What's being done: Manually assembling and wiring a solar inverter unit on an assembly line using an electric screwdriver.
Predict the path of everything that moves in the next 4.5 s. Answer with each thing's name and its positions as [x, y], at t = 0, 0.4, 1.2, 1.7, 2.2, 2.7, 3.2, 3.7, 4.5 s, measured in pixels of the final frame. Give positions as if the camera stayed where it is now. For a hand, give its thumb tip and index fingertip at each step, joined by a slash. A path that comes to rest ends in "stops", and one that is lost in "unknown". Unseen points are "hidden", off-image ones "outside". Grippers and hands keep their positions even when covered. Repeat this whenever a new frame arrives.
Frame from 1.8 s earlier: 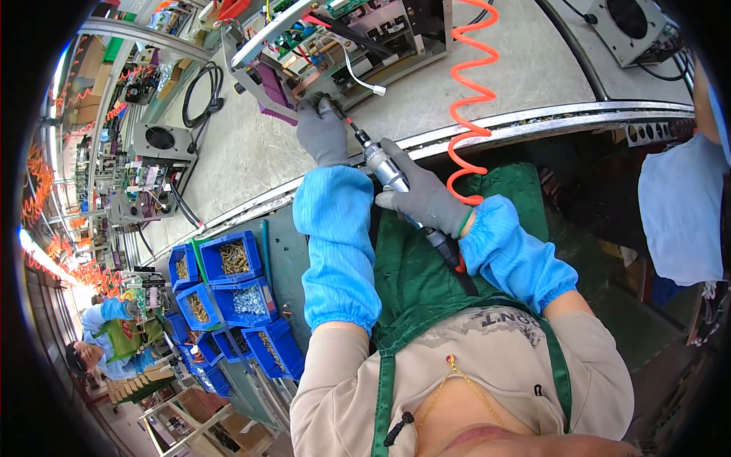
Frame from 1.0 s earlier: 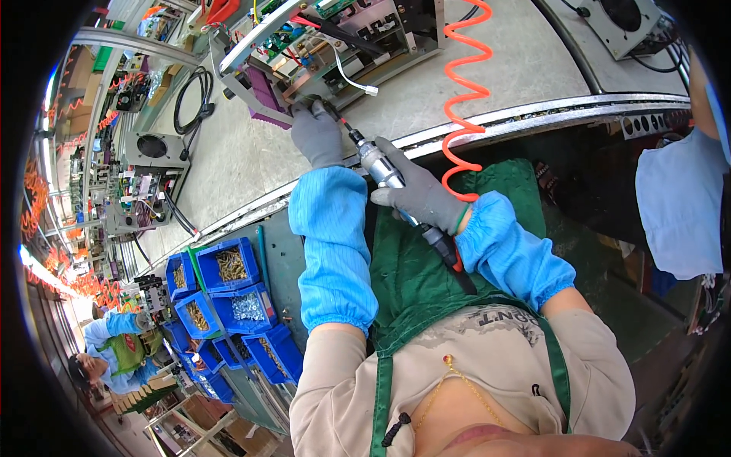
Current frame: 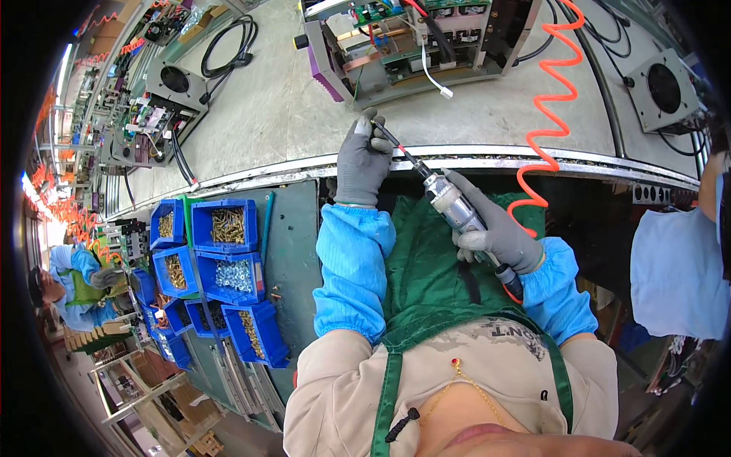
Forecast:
silver powered screwdriver: [456, 209] [454, 210] [454, 206] [475, 192] [496, 189] [499, 200] [484, 205] [467, 192] [436, 177]
small brass screw: [372, 121] [373, 120] [374, 119] [399, 94] [433, 85] [439, 90] [425, 102] [418, 98] hidden
left hand: [360, 119]/[370, 110] [354, 114]/[369, 113] [365, 108]/[377, 116] [364, 104]/[349, 105] [371, 100]/[357, 109] [400, 93]/[393, 103] [401, 90]/[399, 89] [395, 88]/[392, 88] [377, 82]/[375, 81]
right hand: [463, 244]/[447, 180] [460, 245]/[446, 179] [462, 242]/[447, 178] [479, 224]/[468, 163] [500, 225]/[491, 162] [506, 239]/[497, 169] [489, 236]/[478, 173] [466, 220]/[459, 161] [426, 198]/[432, 147]

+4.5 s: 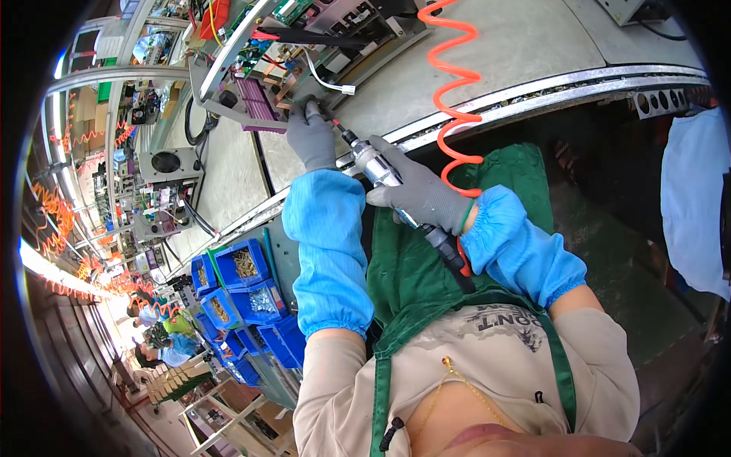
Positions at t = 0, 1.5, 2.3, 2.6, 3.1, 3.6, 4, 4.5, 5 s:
silver powered screwdriver: [382, 174] [375, 183] [372, 179] [370, 176] [371, 176] [370, 174] [381, 157] [525, 48] [488, 6]
left hand: [310, 102]/[312, 99] [308, 95]/[306, 98] [307, 94]/[303, 97] [306, 93]/[302, 96] [308, 93]/[302, 96] [310, 94]/[304, 96] [324, 94]/[316, 97] [320, 117]/[322, 110] [243, 105]/[255, 92]
right hand: [369, 201]/[375, 142] [362, 199]/[367, 150] [360, 195]/[367, 143] [359, 193]/[367, 141] [359, 193]/[368, 143] [362, 192]/[371, 144] [386, 185]/[394, 127] [540, 60]/[526, 43] outside

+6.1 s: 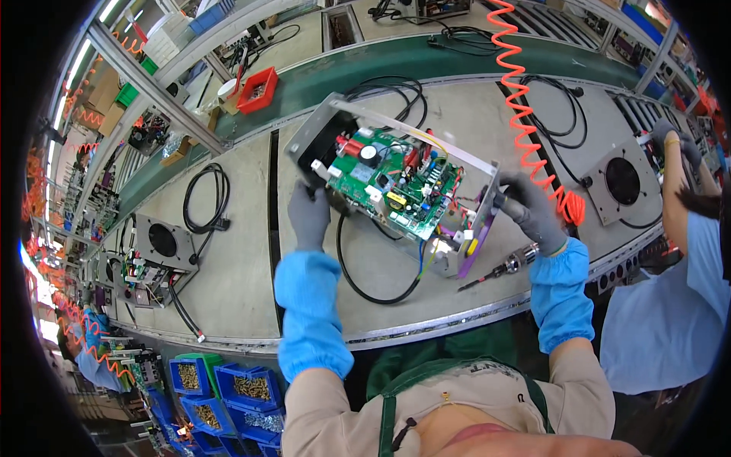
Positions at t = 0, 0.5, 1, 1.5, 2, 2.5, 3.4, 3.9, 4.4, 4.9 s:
silver powered screwdriver: [522, 258] [522, 258] [525, 254] [508, 318] [462, 358] [442, 381] [448, 365] [450, 375] [448, 370] [427, 389]
open inverter chassis with purple panel: [395, 183] [390, 198] [400, 204] stops
small brass screw: hidden hidden hidden hidden hidden hidden [360, 304] [360, 317] [355, 326] hidden
left hand: [319, 186]/[312, 185] [326, 243]/[316, 247] [341, 284]/[328, 272] [371, 334]/[365, 329] [251, 373]/[244, 370] [256, 374]/[251, 367] [346, 307]/[359, 298] [344, 313]/[360, 312] [351, 322]/[356, 324] [327, 338]/[342, 337]
right hand: [492, 212]/[495, 183] [474, 234]/[495, 173] [538, 261]/[517, 243] [519, 335]/[504, 316] [480, 362]/[458, 345] [464, 404]/[435, 348] [462, 393]/[440, 337] [468, 400]/[439, 345] [468, 391]/[438, 343] [450, 408]/[418, 351]

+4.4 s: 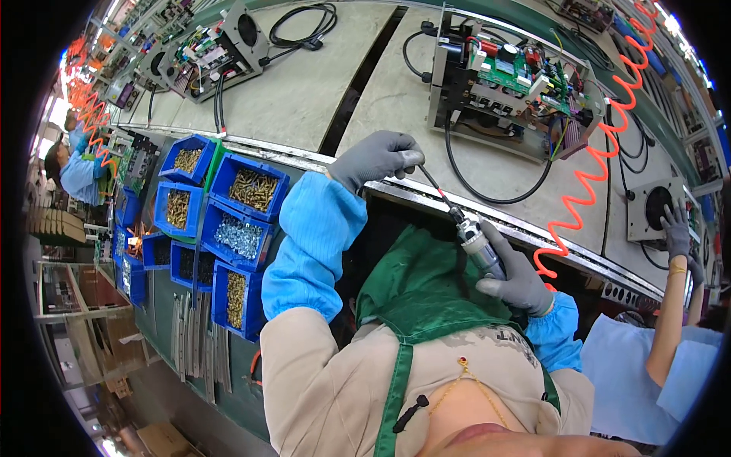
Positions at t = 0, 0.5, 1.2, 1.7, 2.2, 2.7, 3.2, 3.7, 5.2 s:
silver powered screwdriver: [482, 252] [451, 264] [446, 280] [440, 272] [487, 252] [590, 276] [583, 267] [582, 265] [558, 210]
long silver metal brace: [196, 263] [196, 263] [196, 263] [195, 272] [192, 171] [537, 81] [525, 68] [529, 66] [530, 75]
small brass screw: [418, 163] hidden hidden [379, 155] [432, 107] [523, 112] [605, 129] [601, 137] hidden
left hand: [420, 155]/[417, 164] [384, 161]/[395, 171] [377, 184]/[376, 192] [204, 225]/[197, 226] [192, 161]/[201, 144] [547, 101]/[565, 100] [526, 89]/[547, 79] [529, 82]/[546, 77] [529, 83]/[548, 80]
right hand: [488, 288]/[484, 221] [476, 288]/[462, 219] [463, 303]/[451, 234] [471, 287]/[461, 213] [500, 280]/[498, 209] [582, 328]/[601, 248] [580, 316]/[589, 243] [577, 311]/[585, 246] [533, 250]/[553, 196]

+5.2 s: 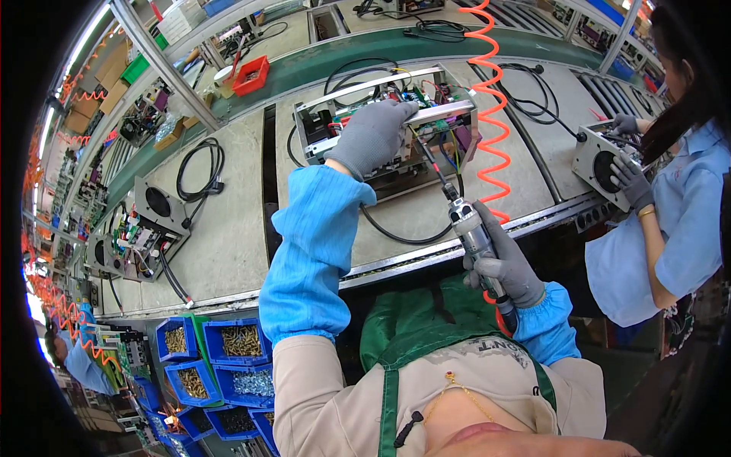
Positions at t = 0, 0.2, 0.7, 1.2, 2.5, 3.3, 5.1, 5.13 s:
silver powered screwdriver: [473, 234] [472, 234] [469, 225] [479, 216] [492, 222] [476, 224] [480, 229] [480, 230]
left hand: [398, 125]/[413, 109] [400, 127]/[414, 109] [397, 137]/[410, 104] [329, 154]/[318, 132] [252, 373]/[244, 375] [231, 341]/[227, 331] [405, 127]/[418, 112] [406, 127]/[419, 112]
right hand: [478, 269]/[474, 206] [478, 267]/[474, 206] [490, 240]/[467, 198] [491, 242]/[479, 182] [501, 228]/[489, 188] [489, 247]/[484, 192] [493, 258]/[474, 202] [493, 257]/[475, 201]

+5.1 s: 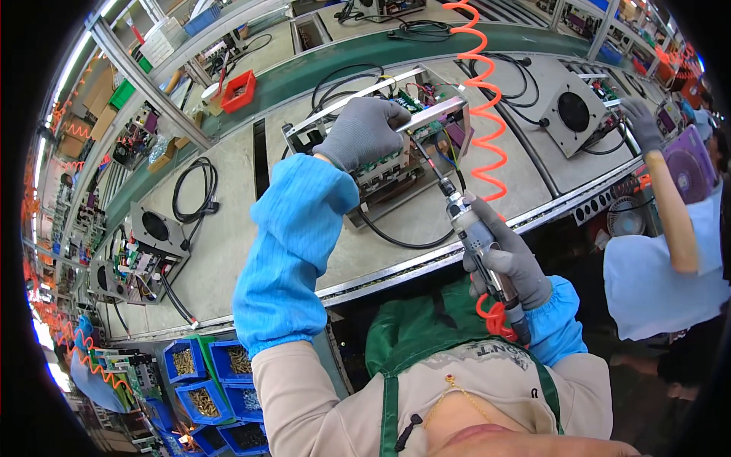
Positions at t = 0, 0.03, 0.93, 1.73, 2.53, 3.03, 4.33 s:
silver powered screwdriver: [475, 236] [475, 237] [475, 230] [472, 229] [476, 230] [480, 223] [430, 306]
long silver metal brace: [388, 131] [388, 131] [389, 136] [380, 136] [385, 137] [378, 143] [386, 145]
left hand: [393, 136]/[405, 119] [394, 137]/[405, 120] [336, 177]/[323, 147] [333, 177]/[315, 152] [366, 161]/[300, 155] [375, 177]/[308, 165] [257, 348]/[246, 341]
right hand: [490, 265]/[468, 208] [490, 265]/[468, 207] [489, 259]/[473, 201] [488, 252]/[471, 197] [488, 251]/[478, 194] [504, 231]/[484, 194] [450, 331]/[418, 269]

